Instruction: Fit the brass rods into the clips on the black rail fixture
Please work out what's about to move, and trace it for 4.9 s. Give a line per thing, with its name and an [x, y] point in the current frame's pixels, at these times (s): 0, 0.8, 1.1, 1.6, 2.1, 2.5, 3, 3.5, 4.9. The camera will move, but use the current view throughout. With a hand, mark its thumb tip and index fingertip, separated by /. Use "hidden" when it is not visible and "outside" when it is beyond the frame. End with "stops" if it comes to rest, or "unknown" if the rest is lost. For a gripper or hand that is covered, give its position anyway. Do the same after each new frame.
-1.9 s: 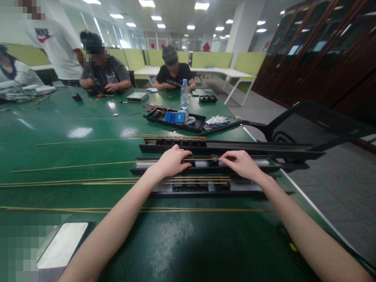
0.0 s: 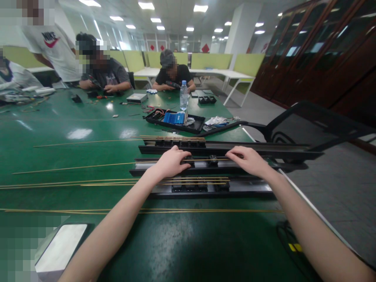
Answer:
right hand: [228, 155]/[226, 158] [217, 159]/[218, 163] [218, 159]/[218, 163] [221, 160]/[222, 164] [225, 160]/[226, 164] [228, 161]/[228, 165] [230, 160]/[231, 164] [234, 160]/[236, 165] [216, 161]/[217, 164]

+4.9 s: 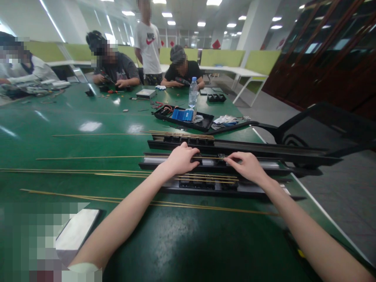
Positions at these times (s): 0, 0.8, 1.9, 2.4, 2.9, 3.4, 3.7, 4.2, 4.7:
right hand: [226, 159]/[227, 163] [226, 160]/[226, 163] [226, 158]/[228, 163] [227, 156]/[228, 161] [226, 155]/[227, 163] [226, 155]/[230, 163] [227, 155]/[230, 163] [229, 156]/[232, 163] [238, 155]/[240, 165]

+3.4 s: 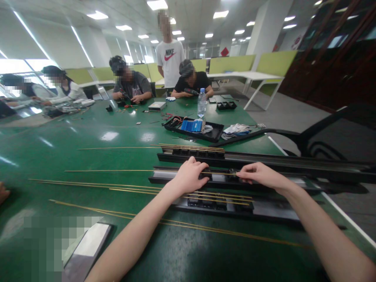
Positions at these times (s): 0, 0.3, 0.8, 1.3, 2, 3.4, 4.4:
right hand: [236, 174]/[242, 182] [237, 174]/[242, 182] [240, 175]/[244, 182] [250, 174]/[254, 183] [270, 177]/[274, 187] [239, 174]/[242, 179] [255, 176]/[261, 182]

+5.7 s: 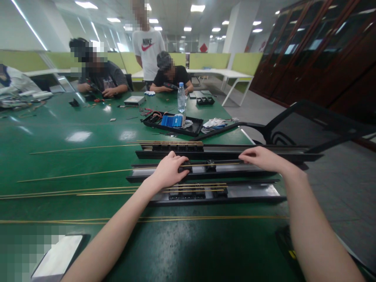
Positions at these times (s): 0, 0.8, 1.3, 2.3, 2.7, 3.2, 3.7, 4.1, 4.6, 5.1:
right hand: [239, 158]/[239, 160] [206, 164]/[205, 165] [197, 166]/[196, 167] [197, 165]/[197, 168] [199, 165]/[198, 168] [202, 165]/[203, 168] [207, 166]/[208, 168] [212, 165]/[211, 167] [198, 166]/[197, 167] [194, 166]/[191, 167]

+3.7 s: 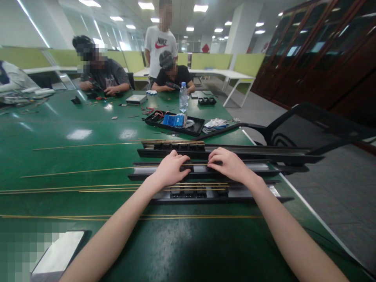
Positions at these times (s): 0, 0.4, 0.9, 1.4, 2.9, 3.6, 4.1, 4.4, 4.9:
right hand: [209, 165]/[210, 167] [214, 164]/[212, 166] [200, 165]/[199, 166] [196, 165]/[193, 166] [206, 165]/[206, 167] [215, 164]/[213, 166] [230, 165]/[227, 166] [237, 166]/[233, 166] [246, 160]/[241, 160]

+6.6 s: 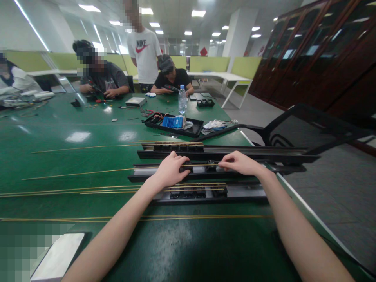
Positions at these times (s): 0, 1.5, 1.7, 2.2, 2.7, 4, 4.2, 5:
right hand: [219, 164]/[223, 170] [244, 166]/[244, 169] [247, 167]/[249, 169] [224, 157]/[223, 160] [213, 164]/[218, 170] [231, 165]/[236, 171] [237, 165]/[242, 171] [247, 163]/[252, 169]

